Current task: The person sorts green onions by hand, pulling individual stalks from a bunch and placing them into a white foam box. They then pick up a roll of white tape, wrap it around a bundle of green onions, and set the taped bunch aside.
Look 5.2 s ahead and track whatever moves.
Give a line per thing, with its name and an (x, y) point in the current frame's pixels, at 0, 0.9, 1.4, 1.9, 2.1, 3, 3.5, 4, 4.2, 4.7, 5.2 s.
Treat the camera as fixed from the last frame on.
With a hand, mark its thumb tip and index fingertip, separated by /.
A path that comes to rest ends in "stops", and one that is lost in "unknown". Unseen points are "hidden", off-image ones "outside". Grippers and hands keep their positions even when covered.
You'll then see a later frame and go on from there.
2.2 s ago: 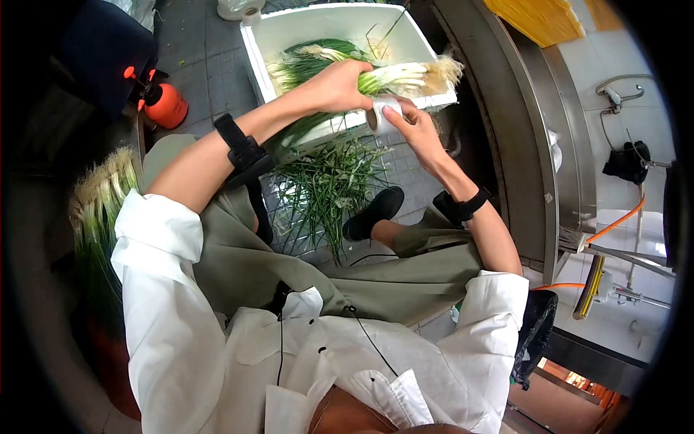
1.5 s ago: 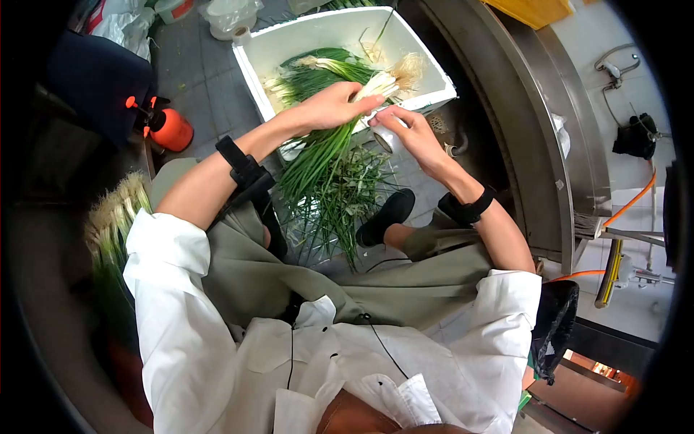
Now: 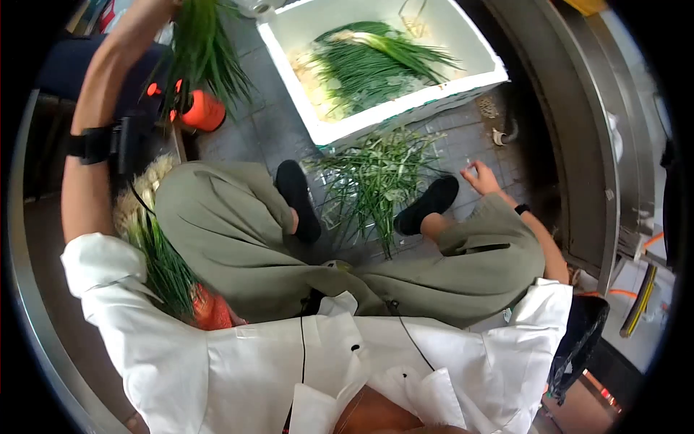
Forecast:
taped bunch of green onions: (198, 33) (127, 276) (141, 263) hidden hidden hidden hidden hidden hidden hidden hidden
roll of white tape: (472, 173) (453, 185) stops
left hand: outside (122, 236)/(112, 236) (123, 228)/(111, 223) outside (392, 8)/(386, 15) (336, 10)/(351, 22) (388, 46)/(384, 20) (340, 51)/(340, 26) (344, 50)/(337, 33) (316, 14)/(309, 7) (295, 67)/(293, 32)
right hand: (460, 169)/(469, 166) (440, 181)/(452, 167) (466, 178)/(474, 166) (557, 191)/(557, 178) (553, 160)/(558, 140) (461, 11)/(412, 15) (462, 27)/(395, 36) (491, 96)/(495, 81) (498, 121)/(498, 113) (500, 138)/(502, 123) (445, 23)/(441, 10)

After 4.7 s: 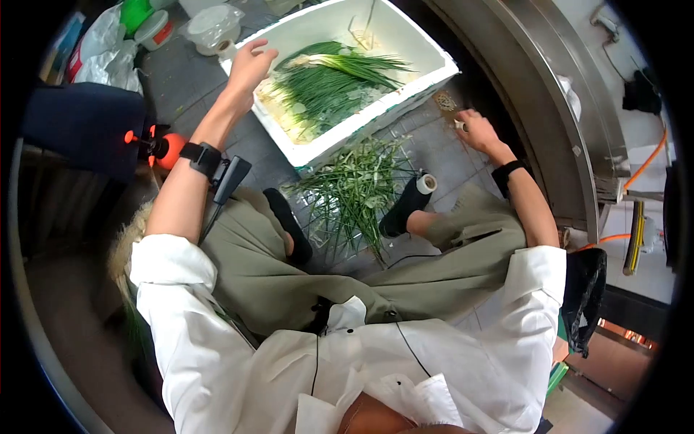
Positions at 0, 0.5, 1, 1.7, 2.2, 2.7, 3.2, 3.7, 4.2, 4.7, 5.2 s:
loose bunch of green onions: (347, 65) (347, 65) (347, 65) (333, 70) (329, 35) (394, 106) (370, 117) (352, 104) (331, 90) (321, 86) (354, 125)
left hand: (277, 46)/(268, 40) (262, 98)/(256, 65) (190, 108)/(185, 91) (225, 99)/(219, 87) (279, 51)/(272, 45) (385, 57)/(390, 54) (378, 66)/(371, 63) (355, 55)/(340, 53) (325, 39)/(313, 36) (310, 36)/(312, 35) (350, 60)/(356, 62)
right hand: (460, 127)/(459, 112) (391, 32)/(386, 21) (318, 48)/(315, 41) (322, 69)/(317, 61) (326, 11)/(325, 1) (406, 74)/(402, 49) (385, 83)/(385, 63) (365, 96)/(371, 86) (369, 103)/(374, 101) (395, 99)/(396, 96) (368, 86)/(371, 76)

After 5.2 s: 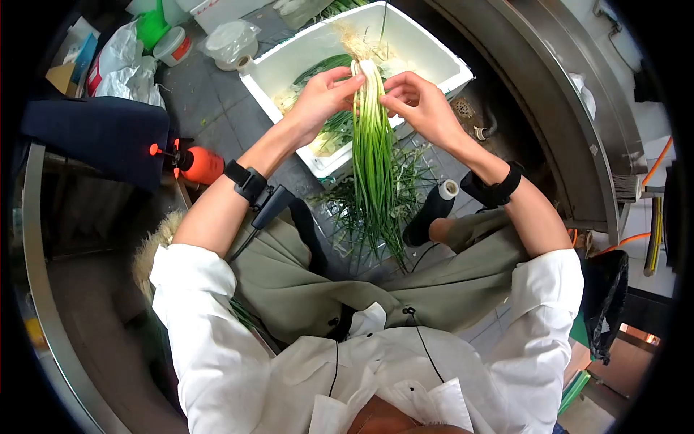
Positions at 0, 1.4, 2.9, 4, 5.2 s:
loose bunch of green onions: (372, 136) (379, 123) (374, 130) (370, 125) (371, 117)
left hand: (363, 73)/(369, 74) (368, 83)/(370, 72) (366, 115)/(369, 80) (361, 103)/(360, 74) (381, 93)/(378, 77)
right hand: (382, 97)/(385, 88) (387, 84)/(391, 66) (390, 99)/(385, 90) (424, 127)/(416, 110) (388, 84)/(393, 69)

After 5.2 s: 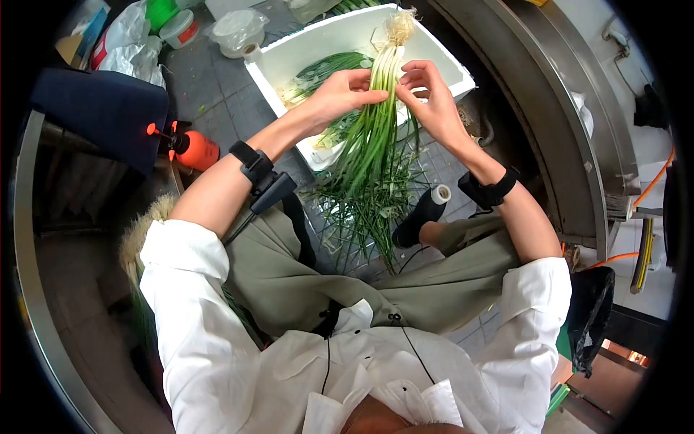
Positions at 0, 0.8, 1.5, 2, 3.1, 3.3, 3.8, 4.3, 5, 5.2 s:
loose bunch of green onions: (376, 114) (379, 117) (372, 121) (368, 119) (370, 129) (372, 131) (368, 123) (367, 110) (365, 112) (371, 120)
left hand: (389, 91)/(386, 76) (387, 80)/(387, 81) (389, 93)/(390, 88) (386, 95)/(390, 94) (388, 99)/(389, 90) (391, 101)/(389, 93) (377, 93)/(379, 87) (372, 79)/(378, 72) (373, 79)/(378, 75) (379, 86)/(385, 85)
right hand: (397, 84)/(403, 70) (393, 93)/(400, 82) (432, 61)/(436, 62) (451, 48)/(447, 52) (418, 69)/(422, 72) (423, 70)/(422, 74) (433, 83)/(436, 80) (418, 128)/(419, 119) (411, 123)/(411, 109) (391, 108)/(404, 92)

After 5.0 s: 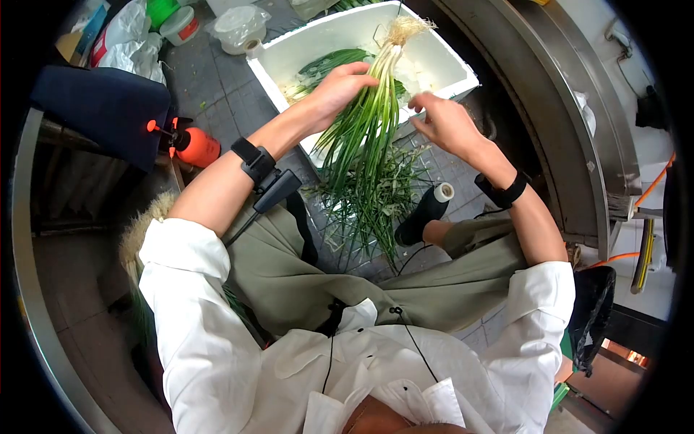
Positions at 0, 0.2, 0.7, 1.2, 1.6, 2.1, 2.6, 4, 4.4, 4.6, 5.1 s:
loose bunch of green onions: (371, 109) (377, 116) (376, 121) (379, 121) (376, 121) (377, 118) (374, 115) (369, 105) (374, 115) (389, 123) (396, 118)
left hand: (379, 75)/(383, 72) (385, 82)/(391, 81) (389, 85)/(394, 85) (390, 87)/(393, 87) (389, 84)/(395, 86) (393, 83)/(400, 85) (398, 81)/(401, 91) (385, 78)/(386, 71) (392, 88)/(392, 73) (401, 101)/(403, 80) (400, 96)/(402, 79)
right hand: (416, 120)/(417, 106) (398, 105)/(411, 89) (406, 104)/(417, 93) (406, 95)/(415, 88) (403, 97)/(405, 86) (415, 83)/(419, 83) (435, 69)/(438, 71) (423, 129)/(416, 119) (412, 96)/(411, 87) (404, 96)/(410, 84) (413, 90)/(422, 77)

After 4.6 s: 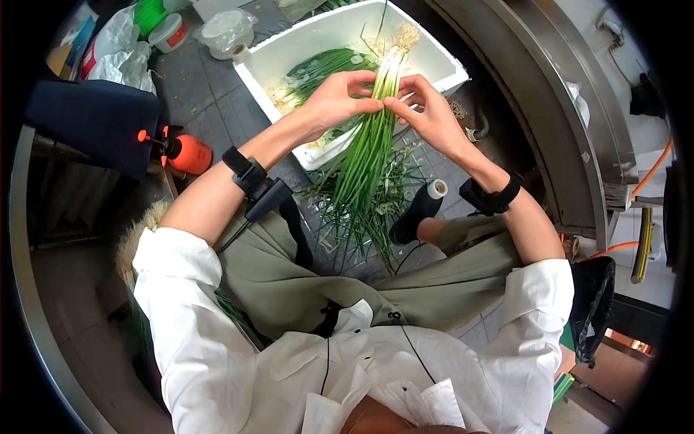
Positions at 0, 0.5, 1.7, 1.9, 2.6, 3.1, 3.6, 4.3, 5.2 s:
loose bunch of green onions: (375, 125) (383, 119) (388, 120) (384, 121) (368, 116) (364, 113) (370, 122) (367, 127) (358, 134)
left hand: (386, 102)/(389, 80) (385, 97)/(387, 79) (380, 74)/(373, 61) (383, 81)/(381, 69) (381, 87)/(365, 63) (375, 86)/(373, 69) (376, 75)/(379, 68) (375, 75)/(381, 78) (387, 122)/(395, 92)
right hand: (390, 97)/(396, 84) (398, 91)/(407, 76) (397, 91)/(396, 75) (390, 99)/(392, 81) (393, 91)/(394, 91) (419, 96)/(422, 96) (387, 108)/(391, 102) (388, 111)/(390, 109) (431, 67)/(438, 61)

